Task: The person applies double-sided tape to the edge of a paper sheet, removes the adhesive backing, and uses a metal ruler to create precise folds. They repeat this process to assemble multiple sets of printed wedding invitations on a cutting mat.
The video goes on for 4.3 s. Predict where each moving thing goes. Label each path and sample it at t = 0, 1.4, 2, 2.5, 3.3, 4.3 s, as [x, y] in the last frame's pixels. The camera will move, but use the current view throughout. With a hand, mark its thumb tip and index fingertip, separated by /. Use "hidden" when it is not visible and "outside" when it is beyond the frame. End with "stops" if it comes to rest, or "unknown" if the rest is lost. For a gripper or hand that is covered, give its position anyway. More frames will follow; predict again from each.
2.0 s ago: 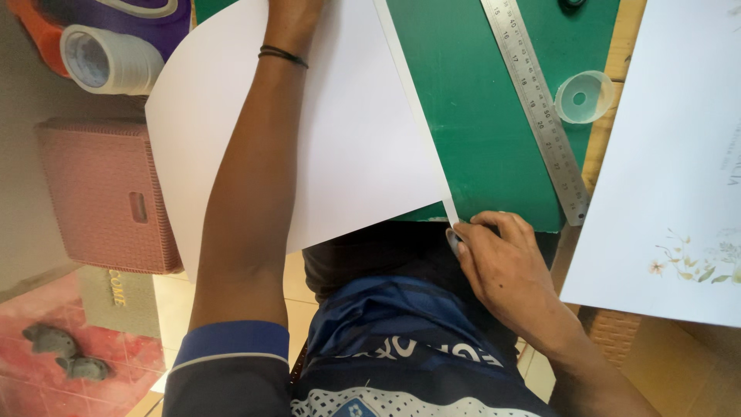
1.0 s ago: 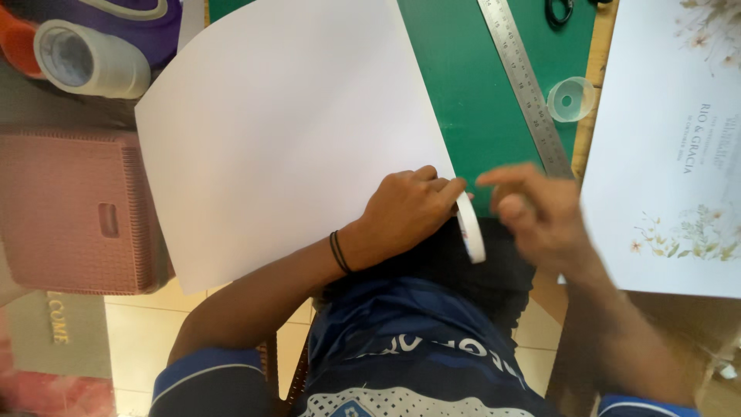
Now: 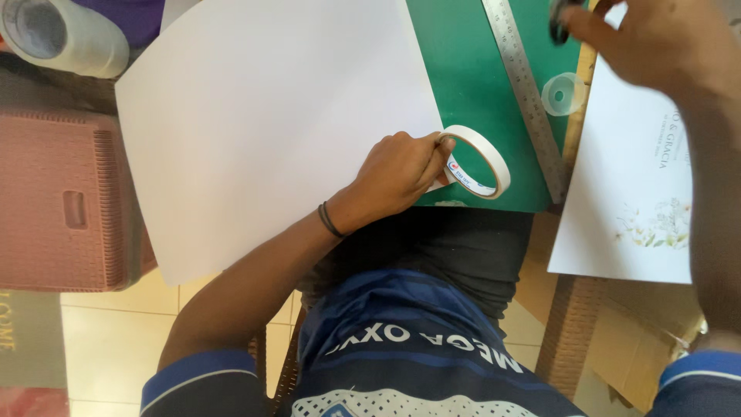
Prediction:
white double-sided tape roll: [475, 162] [461, 185] [479, 194] [450, 205] [460, 229] [458, 230]
black-handled scissors: [563, 17] [553, 4] stops
floral printed invitation sheet: [278, 127] [285, 137] [294, 130] [307, 113] [301, 121] [298, 125]
left hand: [452, 140]/[441, 164] [447, 159]/[457, 154] [459, 186]/[461, 171] [440, 162]/[451, 154] outside outside
right hand: [571, 31]/[578, 2] [499, 86]/[520, 76] [455, 226]/[454, 211] [456, 237]/[451, 226] [460, 233]/[458, 208] [463, 221]/[457, 205]

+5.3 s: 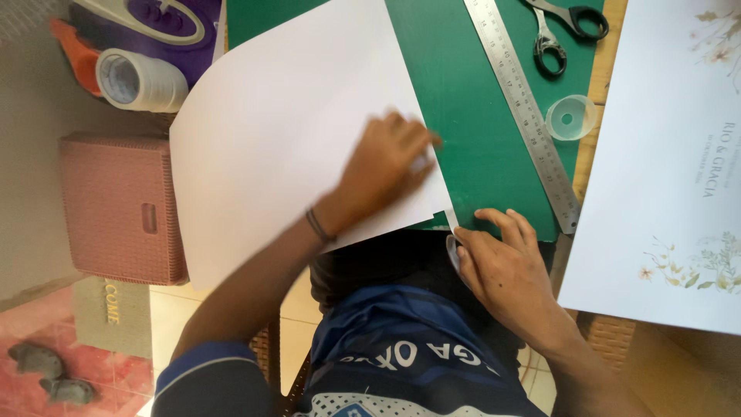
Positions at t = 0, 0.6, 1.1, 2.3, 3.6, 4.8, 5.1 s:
white double-sided tape roll: [457, 256] [463, 244] [468, 207] [443, 306] hidden outside outside
black-handled scissors: [556, 23] [556, 23] [574, 47] [587, 23] outside stops
floral printed invitation sheet: [295, 133] [300, 146] [295, 150] [297, 152] [291, 145] [299, 116] [359, 86]
second floral printed invitation sheet: hidden hidden hidden hidden hidden [420, 141] outside
left hand: [429, 163]/[434, 148] [455, 210]/[455, 202] [458, 187]/[448, 199] [449, 265]/[436, 262] [459, 199]/[454, 192] [310, 129]/[329, 134] [181, 148]/[198, 125]
right hand: [461, 251]/[459, 229] [514, 160]/[522, 135] [585, 74]/[586, 24] [595, 28]/[631, 7] [438, 129]/[431, 91] [455, 115]/[446, 80] [567, 72]/[566, 45]

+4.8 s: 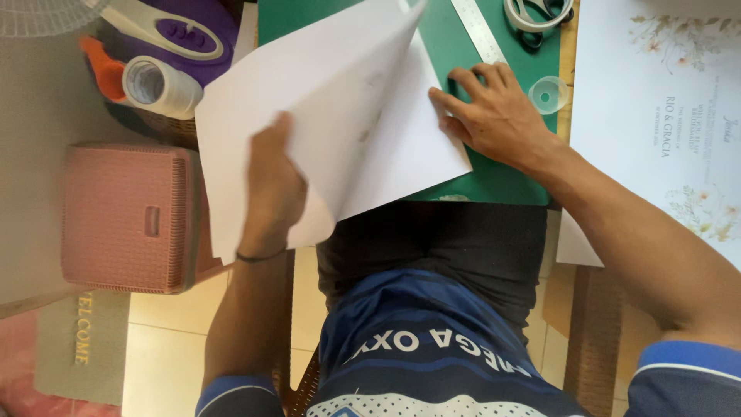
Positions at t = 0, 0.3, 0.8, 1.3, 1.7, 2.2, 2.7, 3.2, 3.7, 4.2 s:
floral printed invitation sheet: [310, 122] [356, 108] [329, 96] [420, 124] [458, 127] [425, 149] [438, 188] [422, 262] [387, 155] [401, 152]
second floral printed invitation sheet: [411, 151] [258, 11] [450, 159] outside hidden hidden hidden hidden hidden hidden
left hand: [322, 129]/[334, 140] [197, 152]/[212, 135] [229, 200]/[244, 208] [147, 185]/[155, 163] [295, 106]/[273, 53] [238, 172]/[71, 124] [134, 182]/[113, 160] outside/[97, 153] outside/[242, 17] [285, 10]/[290, 14]
right hand: [442, 123]/[433, 94] [527, 81]/[524, 62] [390, 223]/[372, 233] [504, 121]/[500, 106] [685, 105]/[678, 73] [699, 154]/[723, 73] outside outside outside outside

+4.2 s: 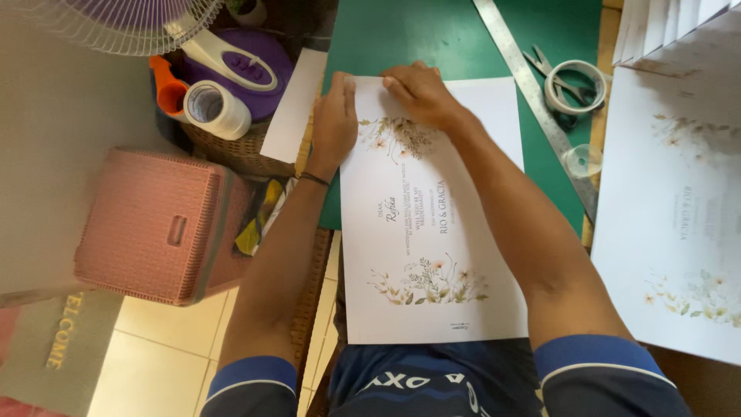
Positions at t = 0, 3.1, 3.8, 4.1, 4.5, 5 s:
floral printed invitation sheet: [428, 211] [436, 201] [435, 194] [433, 188] [434, 199] [425, 214]
left hand: [351, 80]/[353, 84] [381, 125]/[357, 96] [378, 124]/[353, 94] [375, 123]/[349, 93] [384, 123]/[368, 94] [386, 120]/[374, 101]
right hand: [388, 76]/[386, 73] [356, 77]/[364, 75] [367, 61]/[372, 69] [537, 115]/[536, 111] [587, 196]/[595, 176] [425, 103]/[434, 89]

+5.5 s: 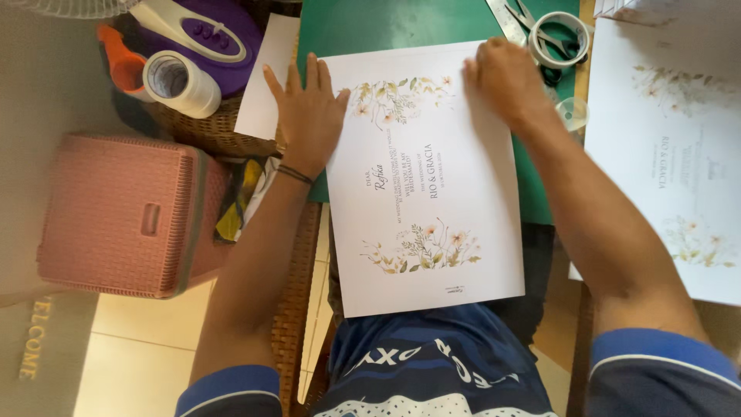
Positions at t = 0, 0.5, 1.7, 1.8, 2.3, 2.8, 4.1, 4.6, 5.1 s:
floral printed invitation sheet: [419, 180] [420, 108] [422, 185] [423, 182] [416, 180] [413, 179] [407, 179] [409, 175] [403, 183]
left hand: [345, 90]/[319, 60] [314, 71]/[293, 42] [349, 78]/[342, 58] [362, 65]/[357, 59] [329, 97]/[312, 67] [324, 111]/[306, 83] [343, 106]/[314, 78] [342, 105]/[310, 79] [343, 96]/[315, 77]
right hand: [470, 64]/[485, 69] [424, 13]/outside [383, 65]/[375, 60] [387, 65]/[377, 61] [441, 61]/[448, 64] [330, 99]/[316, 76] [311, 61]/[319, 59] [606, 72]/[613, 65] [616, 134]/[648, 105]

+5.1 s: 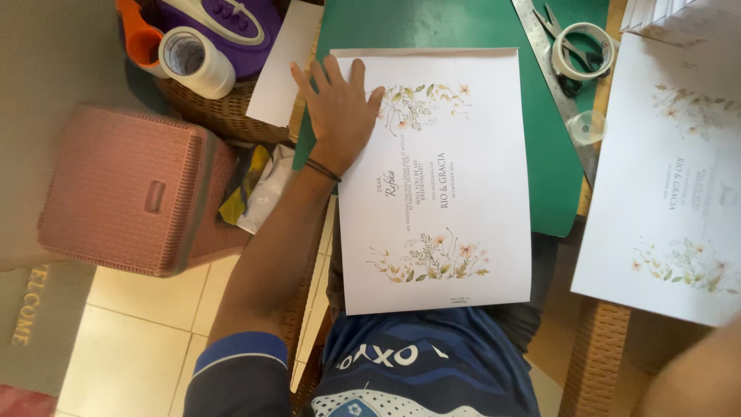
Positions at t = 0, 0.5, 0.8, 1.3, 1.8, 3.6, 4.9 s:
metal ruler: [553, 81] [553, 81] [553, 81] [553, 81] [559, 95] [446, 113] [460, 133]
floral printed invitation sheet: [432, 182] [424, 187] [436, 180] [428, 168] [432, 164] [411, 106] [416, 118]
left hand: [380, 88]/[353, 67] [363, 94]/[351, 53] [374, 98]/[344, 61] [439, 256]/[432, 191] [431, 306]/[471, 244] [437, 23]/outside [441, 100]/[412, 81]
right hand: [661, 151]/[699, 123] [369, 74]/[370, 75] [476, 62]/[483, 70] [505, 196]/[508, 178] [543, 184]/[566, 154] [441, 230]/[454, 194] [448, 210]/[464, 177]

